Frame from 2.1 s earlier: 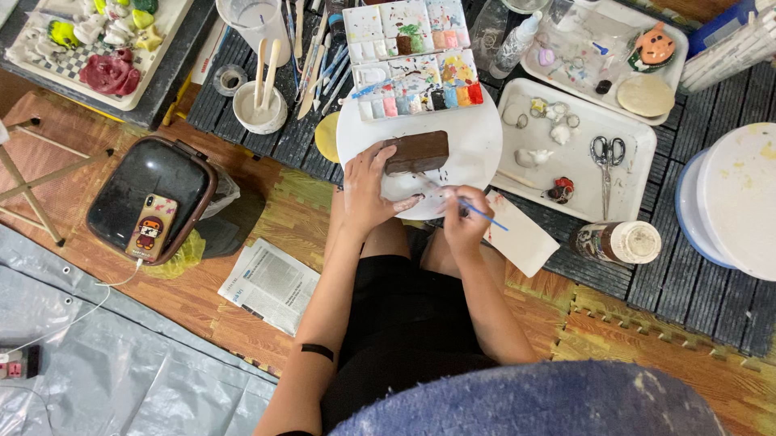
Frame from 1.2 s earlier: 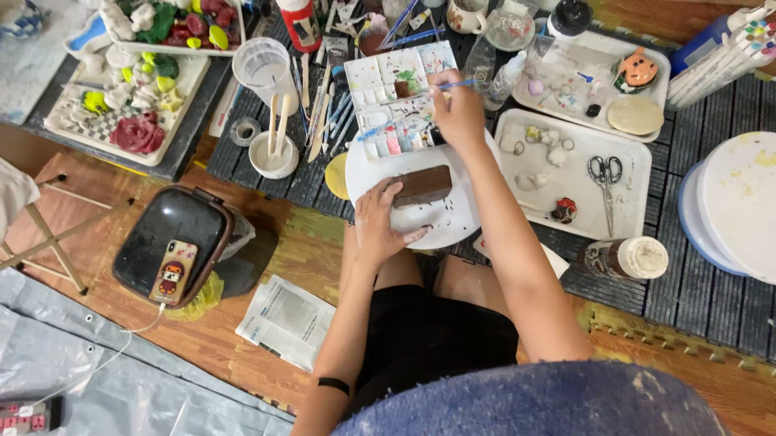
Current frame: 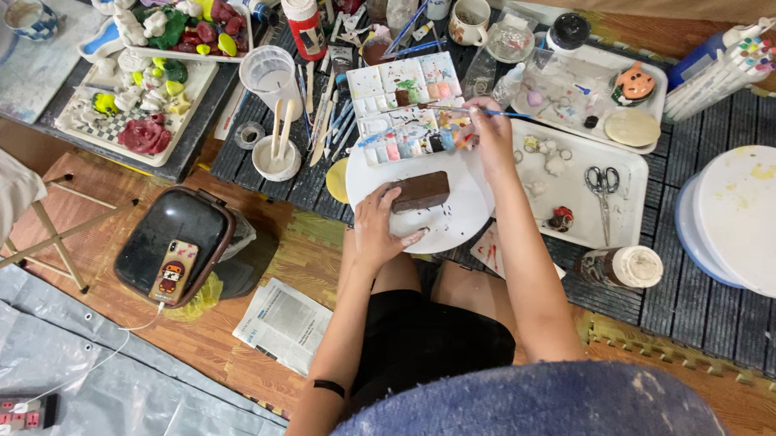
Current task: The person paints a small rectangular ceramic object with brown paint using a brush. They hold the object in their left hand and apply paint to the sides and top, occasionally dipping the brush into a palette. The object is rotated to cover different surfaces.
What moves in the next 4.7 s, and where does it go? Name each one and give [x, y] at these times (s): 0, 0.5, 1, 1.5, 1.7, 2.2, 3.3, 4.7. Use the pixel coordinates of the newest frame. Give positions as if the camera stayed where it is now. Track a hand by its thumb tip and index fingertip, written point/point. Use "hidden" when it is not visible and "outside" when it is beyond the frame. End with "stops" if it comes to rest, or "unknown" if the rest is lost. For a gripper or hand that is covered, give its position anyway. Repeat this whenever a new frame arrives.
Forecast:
blue-handled paintbrush: [473, 110] [452, 93] [464, 88] [508, 220] [463, 235] [462, 226] [464, 235] [445, 233]
right hand: [475, 110]/[468, 109] [439, 93]/[439, 90] [449, 87]/[446, 82] [502, 212]/[505, 214] [452, 232]/[459, 229] [449, 222]/[452, 220] [451, 232]/[457, 228] [434, 229]/[436, 228]

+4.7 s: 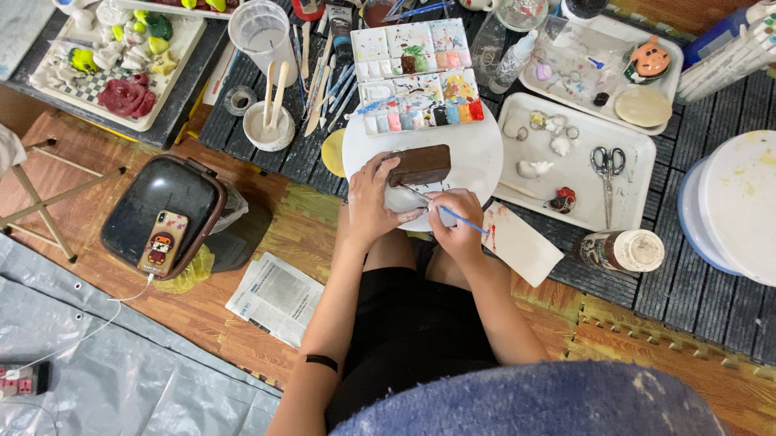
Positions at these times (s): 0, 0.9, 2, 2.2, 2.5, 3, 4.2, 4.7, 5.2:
blue-handled paintbrush: [445, 210] [440, 211] [465, 210] [457, 205] [470, 205] [442, 209] [459, 205] [505, 215] [463, 192]
left hand: [420, 212]/[397, 158] [420, 211]/[396, 157] [421, 211]/[396, 156] [420, 211]/[393, 154] [420, 209]/[393, 153] [420, 209]/[395, 155] [421, 208]/[394, 153] [409, 211]/[390, 152] [419, 218]/[382, 165]
right hand: [433, 205]/[435, 204] [429, 209]/[430, 206] [453, 207]/[458, 206] [443, 201]/[452, 200] [455, 198]/[461, 199] [434, 203]/[438, 201] [448, 202]/[452, 201] [507, 202]/[502, 192] [455, 188]/[453, 190]

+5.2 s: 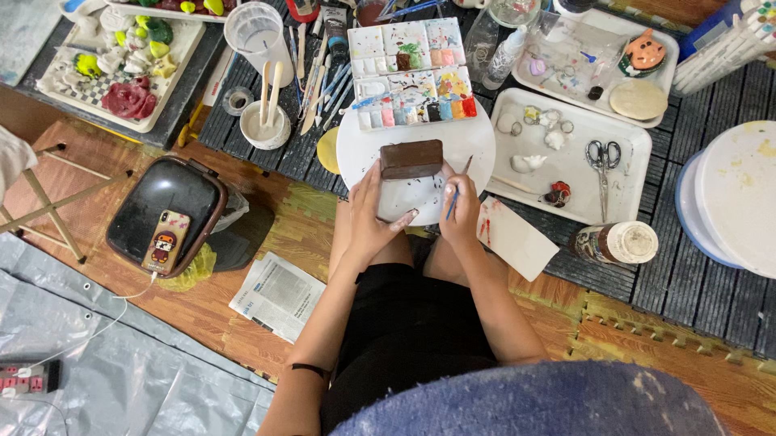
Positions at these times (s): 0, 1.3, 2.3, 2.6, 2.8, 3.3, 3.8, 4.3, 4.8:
brown rectangular ceramic block: [411, 160] [419, 174] [389, 177] [388, 175] [388, 175] [383, 169] stops
blue-handled paintbrush: [458, 189] [488, 170] [480, 89] [446, 71] [449, 66] [506, 134] [456, 212] [461, 222] [457, 229]
left hand: [415, 215]/[378, 162] [383, 182]/[400, 169] [361, 185]/[402, 166] [358, 184]/[398, 164] [358, 185]/[400, 167] [352, 179]/[395, 162] stops
right hand: [450, 185]/[449, 187] [479, 164]/[475, 173] [460, 80]/[456, 74] [433, 67]/[437, 61] [436, 66]/[440, 62] [480, 122]/[476, 121] [445, 202]/[442, 196] [444, 207]/[439, 207] [440, 210]/[435, 209]

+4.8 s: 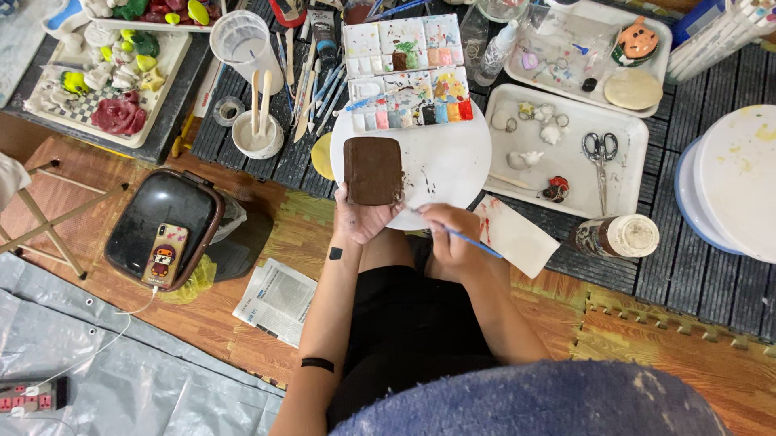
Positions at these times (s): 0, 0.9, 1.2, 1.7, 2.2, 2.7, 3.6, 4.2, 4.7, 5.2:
blue-handled paintbrush: [451, 231] [470, 190] [465, 195] [460, 211] [458, 196] [458, 188] [442, 216] [458, 216] [461, 214] [444, 217]
left hand: [341, 182]/[387, 165] [341, 181]/[386, 166] [339, 183]/[387, 168] [335, 181]/[387, 166] [328, 166]/[390, 165] [327, 171]/[391, 168] [326, 170]/[391, 169] [333, 170]/[389, 165] [344, 176]/[390, 170] [351, 178]/[391, 169]
right hand: [433, 214]/[428, 213] [457, 184]/[444, 189] [445, 186]/[436, 186] [441, 204]/[432, 205] [446, 188]/[435, 186] [446, 182]/[434, 180] [426, 208]/[411, 209] [440, 207]/[426, 204] [447, 203]/[435, 201] [433, 210]/[422, 208]

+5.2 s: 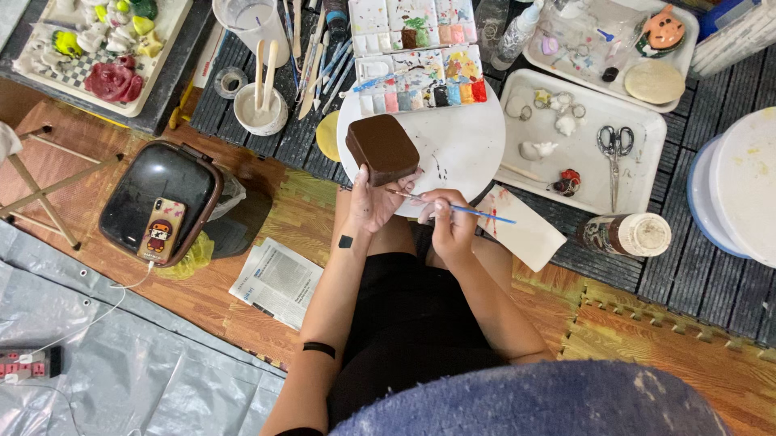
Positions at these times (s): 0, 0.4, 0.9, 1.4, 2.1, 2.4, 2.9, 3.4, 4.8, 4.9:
brown rectangular ceramic block: [382, 149] [379, 150] [385, 155] [393, 155] [393, 156] [392, 158] [387, 156] [368, 150] [372, 164] [374, 163]
blue-handled paintbrush: [455, 207] [452, 208] [472, 207] [476, 214] [463, 230] [460, 227] [455, 233] [502, 198] [512, 195] [515, 194]
left hand: [361, 162]/[401, 154] [355, 162]/[404, 154] [368, 172]/[404, 155] [383, 183]/[403, 160] [378, 183]/[401, 160] [375, 183]/[407, 162] [361, 165]/[409, 159] [329, 161]/[399, 148] [331, 179]/[393, 149] [345, 189]/[388, 153]
right hand: [444, 199]/[433, 197] [440, 199]/[429, 193] [455, 198]/[444, 194] [467, 205]/[456, 200] [450, 213]/[442, 210] [447, 211]/[438, 207] [438, 212]/[432, 210] [498, 195]/[488, 188] [502, 187]/[495, 178] [507, 188]/[499, 179]

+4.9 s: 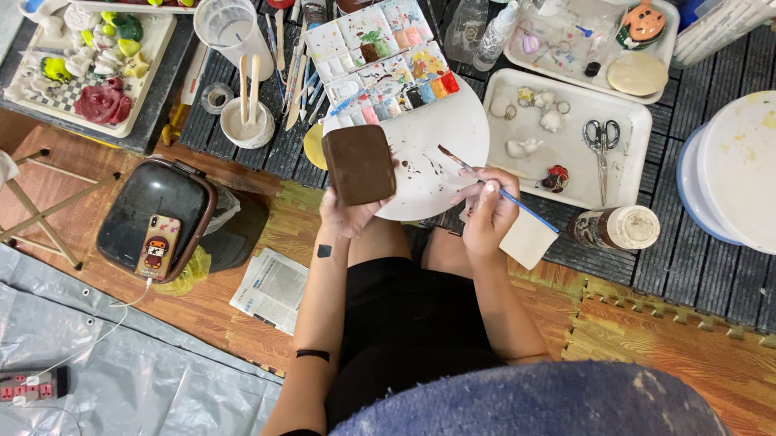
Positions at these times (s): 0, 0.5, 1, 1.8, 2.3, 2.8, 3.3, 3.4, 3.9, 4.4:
brown rectangular ceramic block: [359, 165] [368, 157] [405, 176] stops
blue-handled paintbrush: [500, 190] [476, 193] [492, 190] [426, 54] [410, 43] [489, 103] [481, 206] [490, 208] [479, 195] [487, 190]
left hand: [330, 193]/[373, 154] [402, 185]/[343, 143] [418, 202]/[381, 154] [425, 217]/[381, 159] [423, 222]/[377, 158] [418, 216]/[384, 167] stops
right hand: [491, 184]/[483, 175] [468, 186]/[459, 176] [482, 176]/[479, 172] [419, 53]/[418, 47] [401, 41]/[399, 37] [472, 96]/[466, 96] [475, 195]/[470, 197] [480, 195]/[473, 197] [484, 191]/[475, 192] [477, 177]/[464, 182]

